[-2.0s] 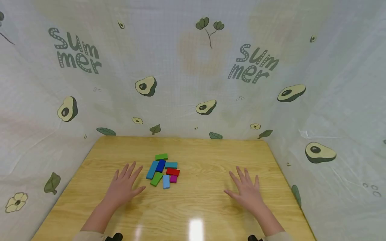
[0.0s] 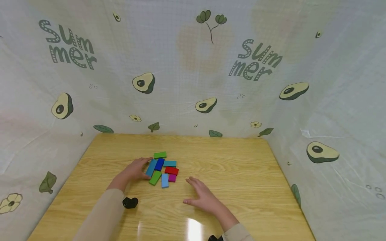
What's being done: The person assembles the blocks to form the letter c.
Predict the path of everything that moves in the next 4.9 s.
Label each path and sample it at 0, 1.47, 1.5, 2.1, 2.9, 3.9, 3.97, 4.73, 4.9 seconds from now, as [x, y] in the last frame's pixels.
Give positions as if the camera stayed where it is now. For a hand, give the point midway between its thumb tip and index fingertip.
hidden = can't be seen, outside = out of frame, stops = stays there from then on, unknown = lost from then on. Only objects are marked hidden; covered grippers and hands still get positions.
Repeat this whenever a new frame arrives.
long teal block: [151, 168] [149, 167] [149, 167] [163, 165] [189, 172] [199, 180] stops
left hand: [151, 170] [147, 170] [147, 169] [161, 166] [188, 174] [199, 182] stops
right hand: [186, 192] [185, 196] [185, 195] [192, 185] [207, 181] [211, 185] stops

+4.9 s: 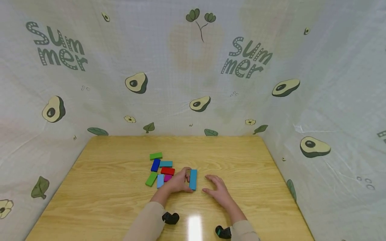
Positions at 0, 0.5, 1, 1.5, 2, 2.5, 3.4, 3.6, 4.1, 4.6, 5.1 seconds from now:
left hand: [193, 182] [193, 181] [193, 181] [189, 180] [170, 179] [155, 182] [140, 185] stops
right hand: [205, 184] [205, 184] [205, 184] [204, 179] [188, 178] [171, 182] [152, 181] [150, 181] stops

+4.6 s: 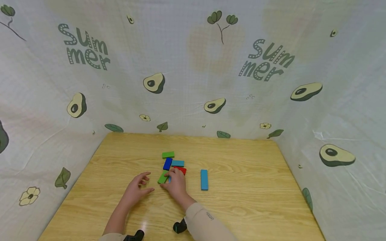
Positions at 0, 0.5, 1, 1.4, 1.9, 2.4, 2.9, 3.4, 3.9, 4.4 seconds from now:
green block: [163, 177] [165, 177] [178, 178] [189, 178] [200, 181] [207, 184] [212, 189] [213, 190] [213, 193] [211, 198]
left hand: [151, 183] [154, 183] [163, 180] [174, 180] [186, 183] [198, 182] [204, 181] stops
right hand: [161, 183] [163, 182] [176, 184] [189, 184] [199, 187] [206, 190] [212, 195] [214, 196] [215, 199] [213, 203]

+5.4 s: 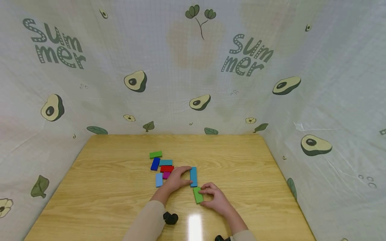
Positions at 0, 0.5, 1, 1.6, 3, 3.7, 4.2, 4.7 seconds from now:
right hand: [199, 201] [197, 200] [197, 200] [197, 200] [197, 200] [198, 199] [197, 200] [199, 189]

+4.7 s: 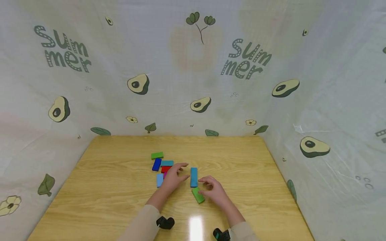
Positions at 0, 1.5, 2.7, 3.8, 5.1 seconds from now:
light blue block: [160, 180] [160, 180] [160, 182] [183, 172] [198, 163]
left hand: [189, 172] [145, 181] [144, 182] [171, 179] [194, 179]
right hand: [199, 189] [159, 188] [157, 188] [180, 175] [197, 164]

